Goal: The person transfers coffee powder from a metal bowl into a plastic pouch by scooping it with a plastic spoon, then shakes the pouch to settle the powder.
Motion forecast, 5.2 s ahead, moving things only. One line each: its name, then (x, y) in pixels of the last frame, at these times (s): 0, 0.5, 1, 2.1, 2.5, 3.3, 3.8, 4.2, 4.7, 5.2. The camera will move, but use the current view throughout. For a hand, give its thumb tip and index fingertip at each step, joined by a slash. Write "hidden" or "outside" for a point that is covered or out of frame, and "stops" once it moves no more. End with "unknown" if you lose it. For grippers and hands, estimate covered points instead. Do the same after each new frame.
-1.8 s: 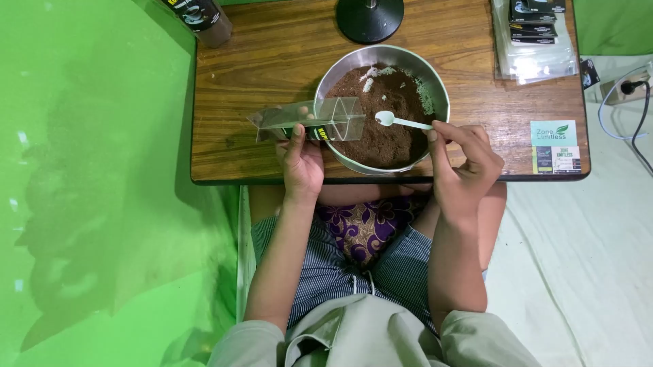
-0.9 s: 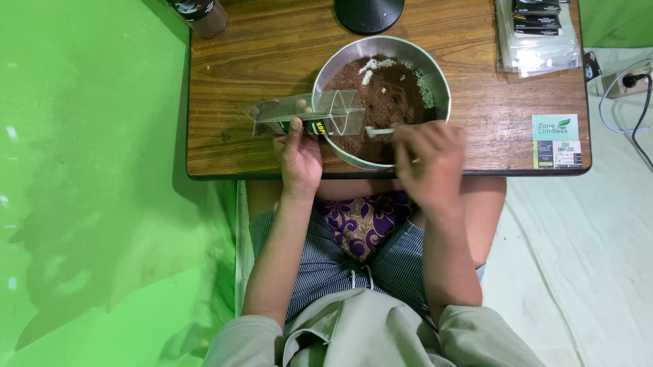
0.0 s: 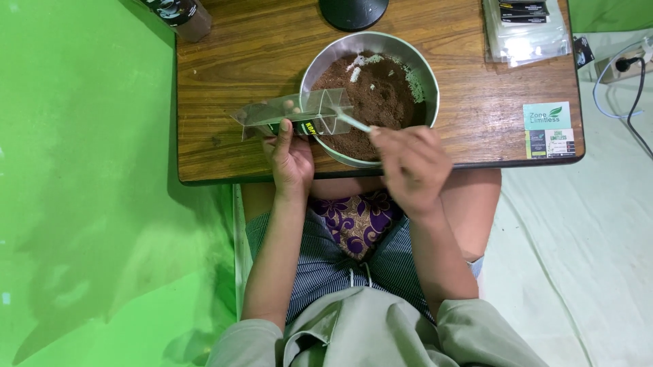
clear plastic pouch with black label: (293, 115) (299, 115) (313, 102) (295, 108) (311, 90) (294, 99) (299, 100) (307, 94) (300, 91) (302, 90)
small white plastic spoon: (352, 121) (398, 121) (421, 89) (436, 83) (387, 75) (385, 99) (400, 85) (384, 78) (406, 75) (414, 78)
left hand: (285, 120)/(271, 114) (289, 118)/(277, 109) (299, 101)/(298, 91) (289, 109)/(270, 96) (307, 95)/(275, 78) (280, 106)/(269, 97) (291, 105)/(275, 97) (303, 97)/(280, 91) (290, 92)/(267, 98) (295, 91)/(274, 108)
right hand: (386, 138)/(372, 136) (424, 128)/(414, 120) (444, 100)/(439, 94) (460, 86)/(466, 79) (422, 81)/(425, 75) (412, 99)/(403, 93) (425, 84)/(428, 78) (414, 80)/(419, 72) (431, 73)/(424, 66) (437, 82)/(441, 73)

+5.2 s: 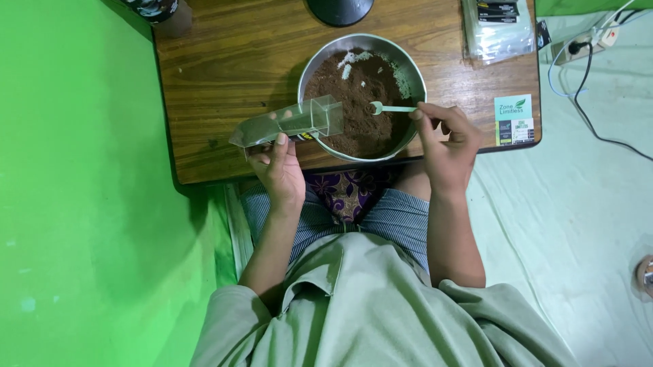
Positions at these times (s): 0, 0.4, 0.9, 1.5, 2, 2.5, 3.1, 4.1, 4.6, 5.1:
clear plastic pouch with black label: (289, 123) (307, 128) (285, 131) (385, 158) (468, 108) (383, 94) (314, 98) (325, 109) (325, 106) (323, 104)
small white plastic spoon: (395, 108) (361, 127) (370, 127) (379, 130) (388, 132) (382, 133) (378, 135) (385, 105) (405, 95) (371, 101)
left hand: (283, 128)/(261, 141) (307, 138)/(266, 122) (261, 146)/(279, 131) (358, 141)/(375, 142) (372, 151)/(371, 122) (387, 135)/(376, 78) (329, 97)/(304, 61) (341, 124)/(320, 81) stops
right hand: (416, 112)/(420, 105) (387, 131)/(385, 136) (390, 130)/(380, 132) (376, 168)/(387, 118) (440, 131)/(469, 83) (369, 135)/(392, 85) (399, 138)/(401, 128) (407, 104)/(403, 98) (428, 96)/(437, 88) (400, 112)/(398, 113)

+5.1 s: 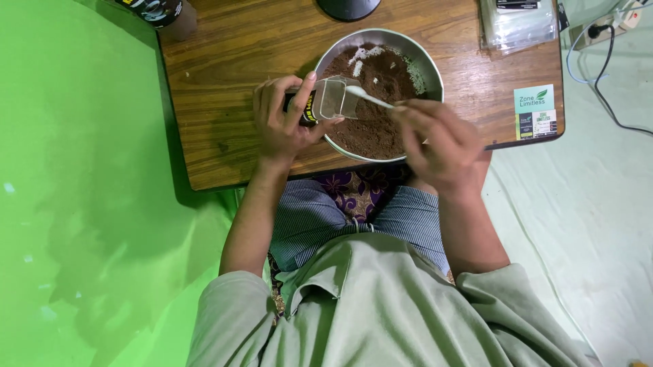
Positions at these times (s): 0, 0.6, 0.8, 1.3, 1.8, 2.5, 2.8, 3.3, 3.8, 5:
clear plastic pouch with black label: (321, 101) (318, 100) (317, 100) (317, 100) (317, 100) (316, 101) (314, 101) (313, 101) (313, 100) (303, 104)
small white plastic spoon: (370, 98) (388, 99) (395, 95) (372, 95) (369, 106) (348, 103) (379, 105) (372, 132) (368, 137) (363, 139)
left hand: (338, 119)/(315, 74) (336, 118)/(314, 73) (335, 116)/(313, 72) (335, 116)/(312, 71) (334, 115)/(312, 72) (332, 115)/(310, 73) (332, 118)/(310, 73) (329, 117)/(306, 74) (329, 117)/(306, 72) (324, 122)/(295, 73)
right hand: (401, 108)/(399, 109) (412, 103)/(410, 94) (422, 93)/(429, 87) (407, 108)/(400, 111) (383, 113)/(382, 109) (376, 112)/(371, 116) (401, 115)/(395, 117) (375, 148)/(375, 148) (370, 154)/(371, 154) (373, 141)/(373, 141)

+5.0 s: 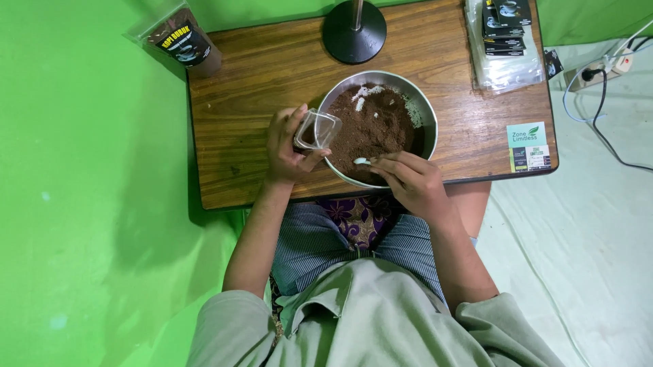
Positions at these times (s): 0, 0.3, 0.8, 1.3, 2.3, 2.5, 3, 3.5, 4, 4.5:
clear plastic pouch with black label: (314, 133) (319, 137) (324, 140) (360, 135) (377, 129) (383, 136) (386, 140) (384, 136) (376, 146) (333, 142)
small white plastic spoon: (367, 162) (369, 161) (384, 147) (392, 136) (388, 140) (394, 146) (399, 152) (396, 149) (381, 156) (406, 140)
left hand: (332, 148)/(308, 107) (336, 150)/(312, 110) (336, 152)/(319, 113) (373, 155)/(358, 109) (352, 109)/(349, 69) unknown
right hand: (376, 164)/(375, 163) (378, 161)/(378, 161) (394, 153)/(402, 148) (408, 139)/(429, 132) (397, 150)/(407, 144) (404, 151)/(411, 150) (412, 157)/(416, 159) (406, 158)/(414, 155) (397, 164)/(404, 163) (425, 147)/(429, 144)

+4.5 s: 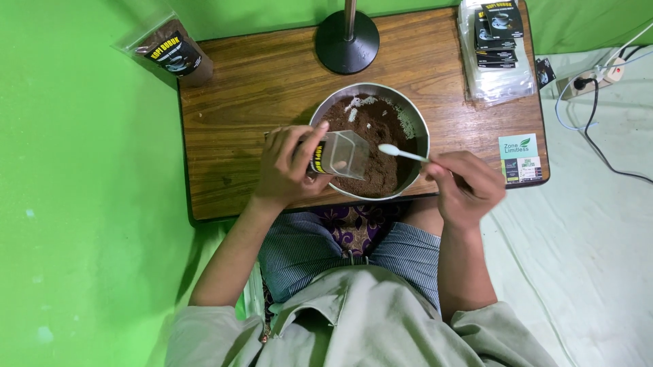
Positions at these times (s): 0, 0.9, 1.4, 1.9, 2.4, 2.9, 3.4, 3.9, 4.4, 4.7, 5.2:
clear plastic pouch with black label: (332, 155) (316, 147) (315, 143) (316, 148) (318, 144) (319, 145) (271, 154) (252, 148) (313, 151) (316, 149) (319, 149)
small white plastic spoon: (404, 154) (379, 143) (375, 140) (381, 135) (376, 142) (372, 139) (379, 133) (386, 139) (384, 142) (386, 137) (386, 136)
left hand: (342, 165)/(328, 124) (330, 159)/(307, 123) (331, 159)/(305, 120) (334, 165)/(304, 126) (336, 160)/(305, 125) (337, 160)/(307, 128) (289, 168)/(260, 139) (268, 157)/(245, 131) (329, 166)/(299, 137) (331, 165)/(302, 135) (334, 164)/(306, 133)
right hand: (423, 162)/(427, 159) (391, 142)/(392, 141) (395, 143)/(395, 140) (402, 135)/(394, 135) (392, 142)/(388, 141) (391, 144)/(389, 140) (397, 142)/(400, 138) (402, 144)/(397, 139) (398, 144)/(397, 143) (401, 144)/(403, 140) (405, 143)/(403, 138)

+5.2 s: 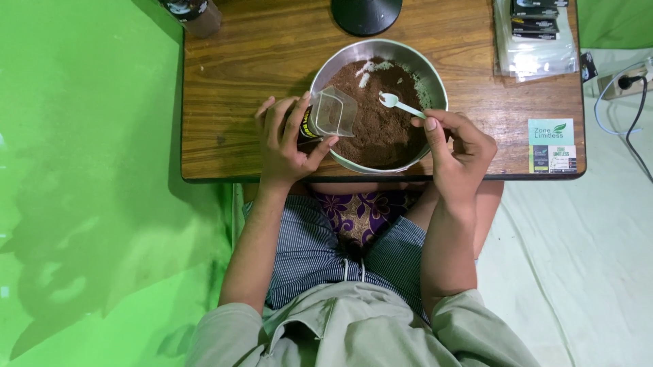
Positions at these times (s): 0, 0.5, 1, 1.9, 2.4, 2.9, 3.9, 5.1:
clear plastic pouch with black label: (324, 115) (326, 116) (325, 120) (328, 119) (329, 118) (328, 120) (326, 119) (271, 157)
small white plastic spoon: (404, 106) (396, 115) (355, 122) (394, 115) (395, 117) (409, 115) (403, 117) (392, 155)
left hand: (339, 136)/(310, 94) (340, 136)/(312, 95) (340, 139)/(315, 96) (341, 137)/(316, 95) (341, 137)/(315, 96) (340, 139)/(315, 97) (339, 138)/(314, 98) (261, 183)/(266, 141)
right hand: (426, 116)/(424, 109) (422, 129)/(417, 122) (382, 138)/(372, 137) (415, 122)/(408, 118) (420, 126)/(415, 120) (436, 124)/(426, 119) (428, 123)/(434, 121) (409, 179)/(406, 170)

